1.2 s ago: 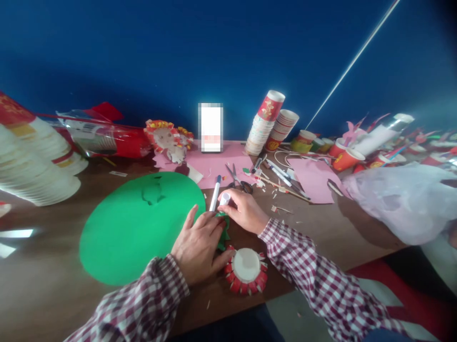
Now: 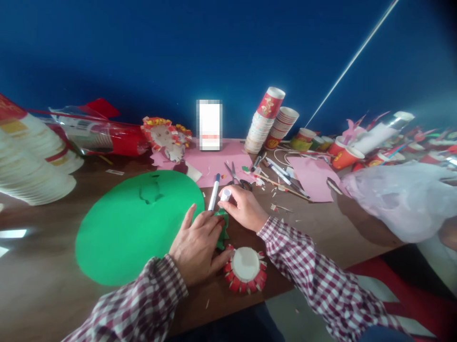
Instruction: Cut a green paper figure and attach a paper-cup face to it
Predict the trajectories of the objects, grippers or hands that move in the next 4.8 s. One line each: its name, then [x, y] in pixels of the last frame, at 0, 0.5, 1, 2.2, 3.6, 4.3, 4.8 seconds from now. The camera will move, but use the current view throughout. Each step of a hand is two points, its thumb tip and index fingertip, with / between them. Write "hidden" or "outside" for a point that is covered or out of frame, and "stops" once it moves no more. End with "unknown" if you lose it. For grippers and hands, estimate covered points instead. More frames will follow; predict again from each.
small white glue bottle: [226, 195] [224, 197] [226, 198] [272, 190] stops
green paper figure: [224, 229] [223, 229] [224, 229] [219, 220] [226, 216] [234, 212] [219, 211]
red-fringed paper-cup face: [246, 266] [246, 266] [246, 266] [251, 282] [204, 197] [228, 186] [218, 181]
left hand: [234, 250]/[228, 223] [234, 249]/[228, 223] [233, 250]/[228, 223] [240, 277]/[237, 261] [189, 216]/[219, 214] [210, 208]/[194, 182] [219, 185]/[211, 185]
right hand: [221, 203]/[221, 199] [220, 205]/[220, 201] [222, 205]/[222, 200] [223, 226]/[230, 216] [226, 199]/[223, 200] [229, 189]/[226, 191] [218, 199]/[219, 190]

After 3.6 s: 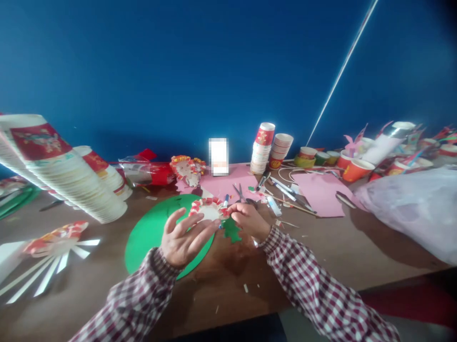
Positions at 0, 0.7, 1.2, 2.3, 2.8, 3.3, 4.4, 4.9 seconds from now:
red-fringed paper-cup face: [208, 211] [228, 204] [222, 200] stops
left hand: [201, 228]/[220, 224] [217, 222]/[204, 202] [224, 203]/[219, 204] [220, 200]/[221, 200] [220, 201]/[221, 200] unknown
right hand: [230, 215]/[228, 216] [230, 206]/[230, 208] [223, 215]/[225, 208] [227, 217]/[231, 196] [227, 217]/[230, 195] [227, 217]/[230, 196] [225, 218]/[228, 200] [224, 218]/[226, 202]

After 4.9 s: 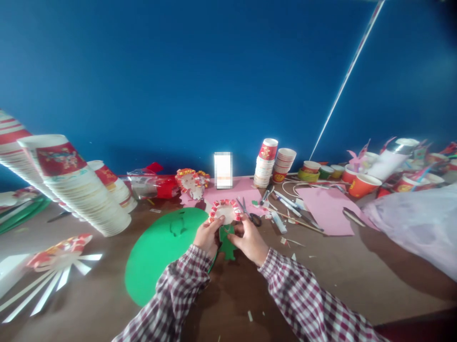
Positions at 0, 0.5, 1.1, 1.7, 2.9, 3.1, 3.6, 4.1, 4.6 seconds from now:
green paper figure: [228, 243] [229, 245] [232, 247] [225, 240] [232, 251] [230, 252] [236, 265] [238, 299] [240, 304]
red-fringed paper-cup face: [226, 213] [228, 214] [229, 214] [220, 211] [227, 217] [227, 218] [231, 226] [233, 256] [236, 256]
left hand: [228, 216]/[226, 216] [229, 218]/[226, 216] [231, 220]/[228, 217] [223, 217]/[221, 217] [230, 224]/[226, 217] [230, 224]/[225, 217] [234, 238]/[229, 229] [227, 270]/[220, 247] [231, 299]/[241, 287]
right hand: [228, 235]/[230, 217] [229, 226]/[233, 216] [230, 225]/[235, 212] [227, 233]/[229, 218] [230, 227]/[236, 213] [230, 227]/[231, 216] [236, 238]/[238, 223] [247, 267]/[245, 234] [274, 246]/[268, 236]

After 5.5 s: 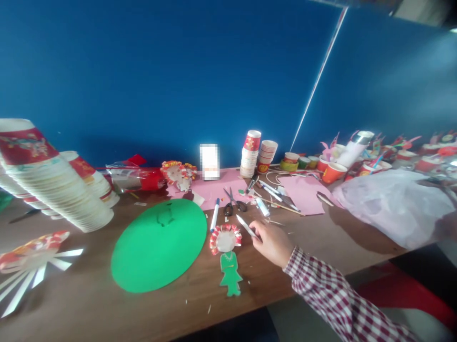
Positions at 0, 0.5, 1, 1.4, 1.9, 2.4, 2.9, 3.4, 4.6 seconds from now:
white marker: [247, 227] [253, 231] [250, 225] [247, 219] [248, 208] [247, 212] [246, 213] [245, 212] [249, 210]
white marker with blue cap: [215, 215] [215, 215] [215, 215] [215, 215] [215, 215] [212, 205] [204, 198] stops
round green paper sheet: [159, 244] [159, 244] [159, 244] [159, 244] [159, 244] [159, 244] [148, 245] stops
right hand: [256, 236]/[252, 232] [266, 225]/[266, 226] [253, 231]/[253, 226] [254, 221]/[245, 217] [249, 202]/[243, 203] [248, 205]/[241, 207] [247, 207]/[241, 209] [243, 215]/[242, 207] [245, 208]/[247, 211]

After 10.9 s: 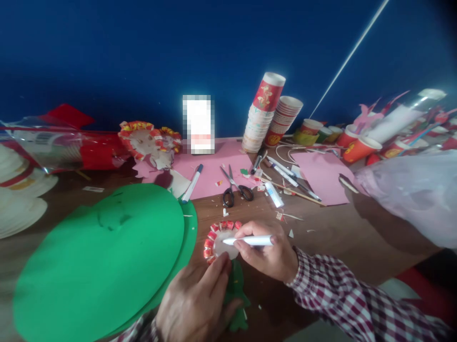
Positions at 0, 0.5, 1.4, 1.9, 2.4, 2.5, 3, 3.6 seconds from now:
white marker: [248, 240] [248, 241] [247, 241] [249, 241] [256, 234] stops
right hand: [238, 242]/[238, 240] [236, 243]/[237, 242] [237, 243]/[237, 242] [240, 242]/[239, 241] [245, 236]/[245, 236] stops

